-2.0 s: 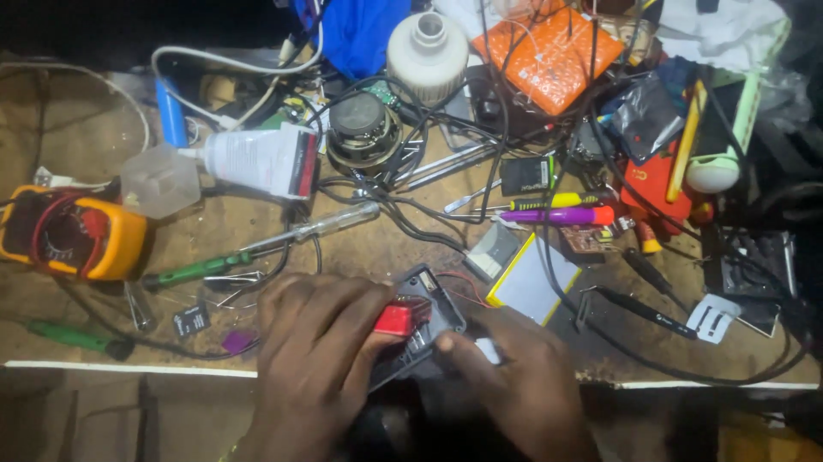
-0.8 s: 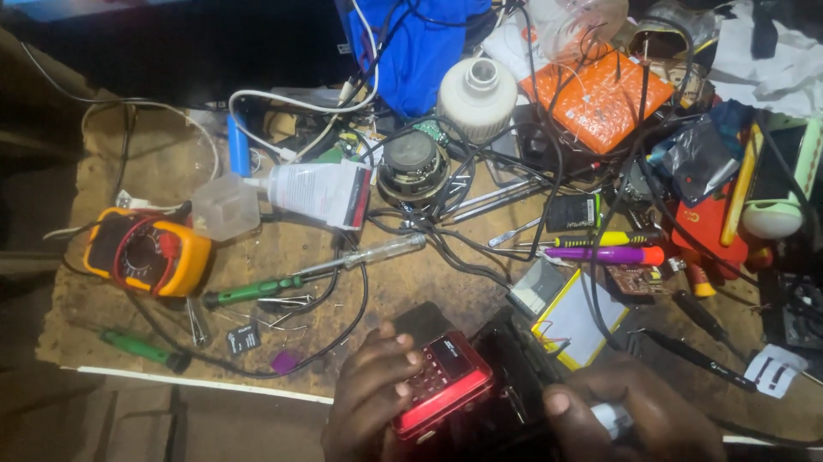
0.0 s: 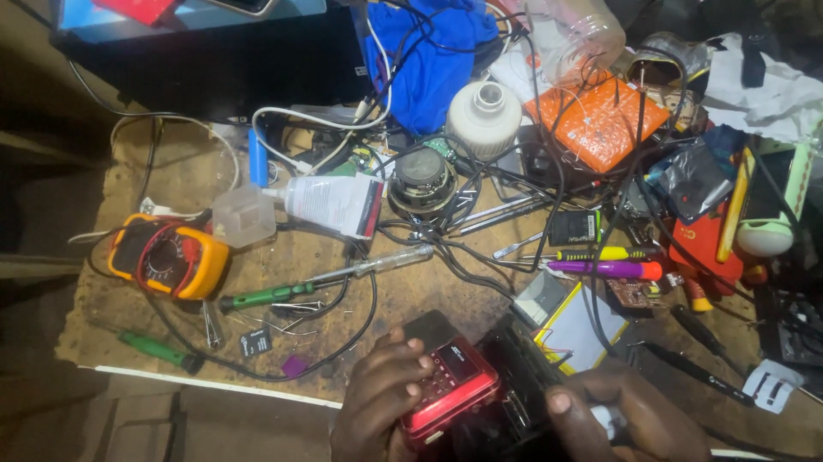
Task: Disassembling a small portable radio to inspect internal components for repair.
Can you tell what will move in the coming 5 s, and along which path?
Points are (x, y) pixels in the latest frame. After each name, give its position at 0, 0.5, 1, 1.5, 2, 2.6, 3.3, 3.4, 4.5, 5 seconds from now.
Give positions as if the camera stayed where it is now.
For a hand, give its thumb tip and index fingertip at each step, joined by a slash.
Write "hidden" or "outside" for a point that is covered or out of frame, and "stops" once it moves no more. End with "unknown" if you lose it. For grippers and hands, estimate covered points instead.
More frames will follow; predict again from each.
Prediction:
red radio front half with circuit board: (442, 380) (442, 381) (445, 379) (454, 376) (494, 358) (504, 337) (489, 330) (486, 330) (480, 328) (481, 326)
black radio back cover: (512, 395) (512, 394) (504, 388) (506, 385) (536, 380) (536, 388) (518, 390) (516, 389) stops
white USB stick: (604, 418) (601, 415) (595, 405) (595, 392) (623, 375) (569, 376) (564, 356) (562, 356) (555, 353) (552, 353)
left hand: (421, 421)/(413, 387) (412, 425)/(420, 390) (421, 423)/(427, 379) (430, 447)/(441, 379) (519, 377)/(549, 342) (533, 356)/(551, 330) (513, 341)/(541, 326) (505, 343)/(540, 325) (506, 339)/(534, 321) (502, 336)/(533, 319)
right hand: (558, 395)/(556, 415) (556, 389)/(554, 403) (549, 376)/(548, 396) (556, 362)/(556, 386) (622, 383)/(593, 347) (574, 387)/(576, 368) (573, 377)/(566, 365) (572, 375)/(566, 365) (563, 359)/(558, 355) (565, 367)/(554, 352)

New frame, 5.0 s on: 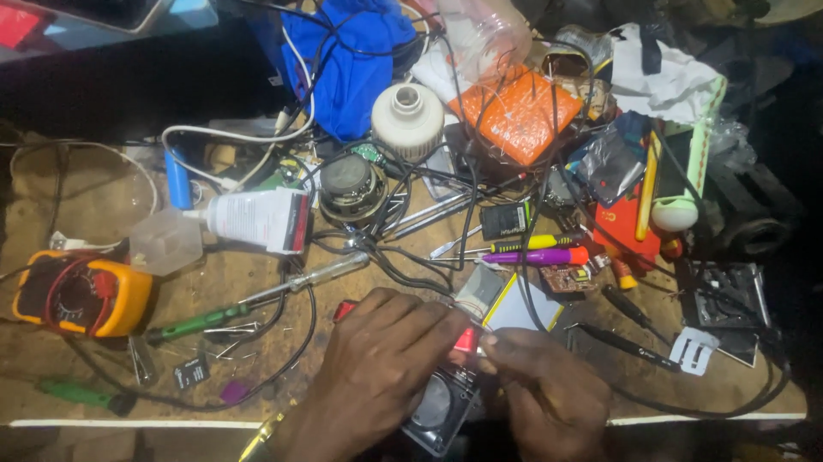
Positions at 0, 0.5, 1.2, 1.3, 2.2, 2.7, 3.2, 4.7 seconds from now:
red radio front half with circuit board: (414, 329) (411, 322) (405, 333) (405, 330) (399, 369) (400, 365) (384, 344) (368, 329)
black radio back cover: (445, 388) (443, 393) (440, 401) (441, 398) (435, 407) (436, 414) (434, 425) (428, 309)
white USB stick: (486, 346) (500, 345) (494, 349) (493, 346) (504, 347) (503, 352) (478, 302) (436, 248)
left hand: (436, 336)/(463, 316) (448, 349)/(465, 305) (446, 356)/(461, 320) (445, 355)/(457, 321) (380, 413)/(366, 348) (354, 393)/(353, 357) (344, 361)/(349, 336) (352, 329)/(337, 283)
right hand: (500, 359)/(487, 345) (501, 364)/(502, 335) (484, 363)/(482, 342) (485, 362)/(482, 340) (502, 406)/(493, 375) (509, 394)/(487, 372) (517, 387)/(502, 367) (482, 389)/(467, 373)

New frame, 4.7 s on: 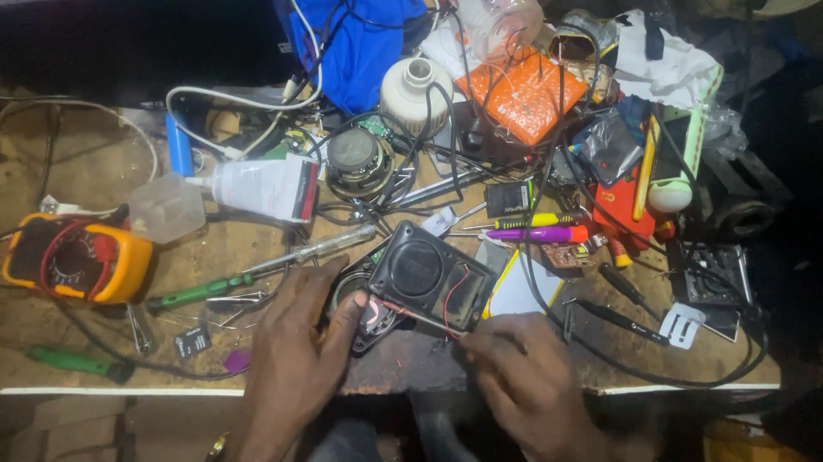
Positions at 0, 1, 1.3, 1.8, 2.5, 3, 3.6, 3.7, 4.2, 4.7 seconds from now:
red radio front half with circuit board: (373, 298) (383, 270) (390, 291) stops
black radio back cover: (432, 278) (429, 294) (426, 313) (414, 341) (402, 337) (413, 328) (413, 335) (413, 339) (454, 315) (453, 325)
white USB stick: (438, 223) (432, 227) (454, 249) stops
thin red wire: (450, 302) (453, 310) (450, 326) (466, 359) (464, 356) (453, 338) (444, 332) (444, 324) hidden hidden
left hand: (358, 297)/(342, 254) (389, 313)/(377, 308) (385, 339)/(383, 310) (370, 386)/(366, 372) (351, 376)/(346, 352) (365, 360)/(355, 332) (382, 383)/(381, 356) (383, 388)/(385, 361) (449, 414)/(452, 369) (429, 382)/(421, 346)
right hand: (483, 355)/(470, 339) (465, 344)/(484, 273) (499, 317)/(493, 278) (528, 321)/(521, 295) (531, 343)/(526, 309) (483, 366)/(485, 346) (447, 395)/(459, 335) (440, 381)/(446, 338) (467, 356)/(474, 330) (481, 362)/(490, 342)

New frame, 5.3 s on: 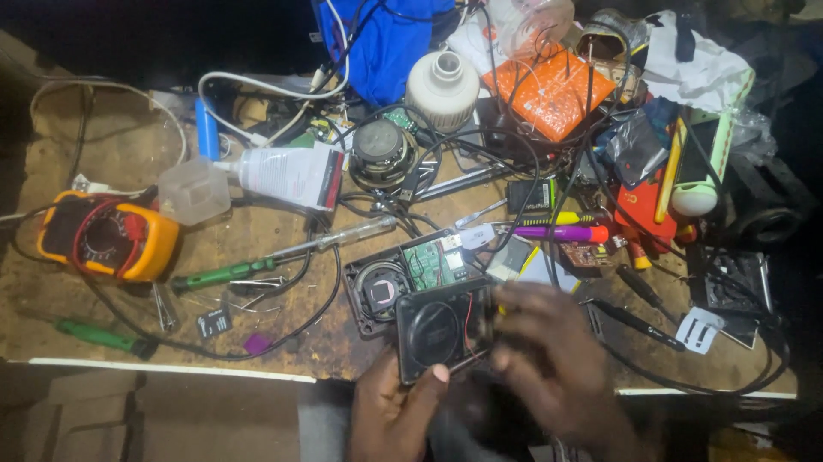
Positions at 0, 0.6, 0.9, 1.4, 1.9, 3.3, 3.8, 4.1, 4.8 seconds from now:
black radio back cover: (445, 329) (431, 326) (433, 328) (441, 337) (433, 346) (444, 333) (439, 334) (428, 330) (432, 329)
thin red wire: (468, 321) (463, 330) (468, 312) (474, 286) (488, 284) (548, 311) (525, 335) (525, 335) (489, 404)
left hand: (444, 371)/(452, 343) (396, 352)/(387, 320) (393, 343)/(348, 306) (428, 313)/(448, 309) (436, 342)/(425, 334) (499, 362)/(468, 356) (473, 358)/(467, 350) (439, 381)/(443, 321) (474, 396)/(460, 358)
right hand: (491, 356)/(493, 324) (495, 298)/(472, 290) (485, 324)/(472, 299) (507, 297)/(486, 281) (498, 283)/(503, 267) (580, 336)/(577, 330) (539, 364)/(545, 363) (466, 357)/(479, 361) (514, 400)/(514, 402)

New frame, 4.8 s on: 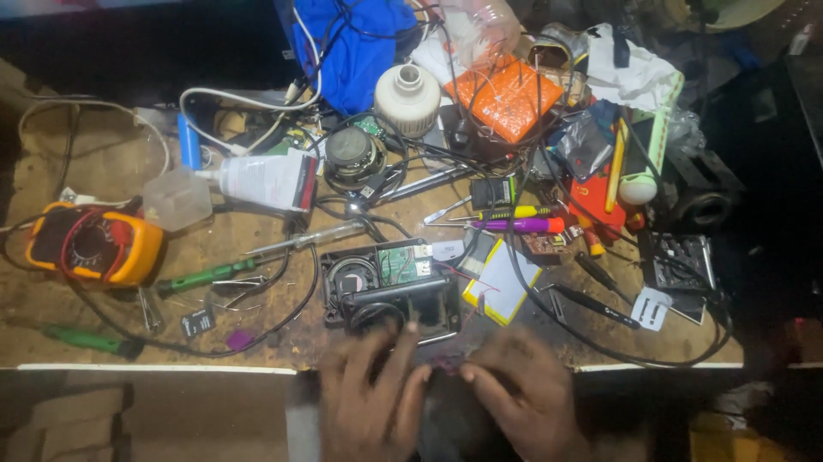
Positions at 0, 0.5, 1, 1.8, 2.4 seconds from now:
thin red wire: (445, 370) (457, 378) (470, 386) (445, 379) (451, 392)
left hand: (430, 362)/(415, 327) (456, 395)/(462, 368) (449, 411)/(452, 392) (395, 402)/(407, 385) (411, 405)/(425, 397)
right hand: (466, 363)/(467, 366) (496, 373)/(489, 364) (564, 327)/(553, 316) (528, 409)/(511, 405) (527, 402)/(515, 395)

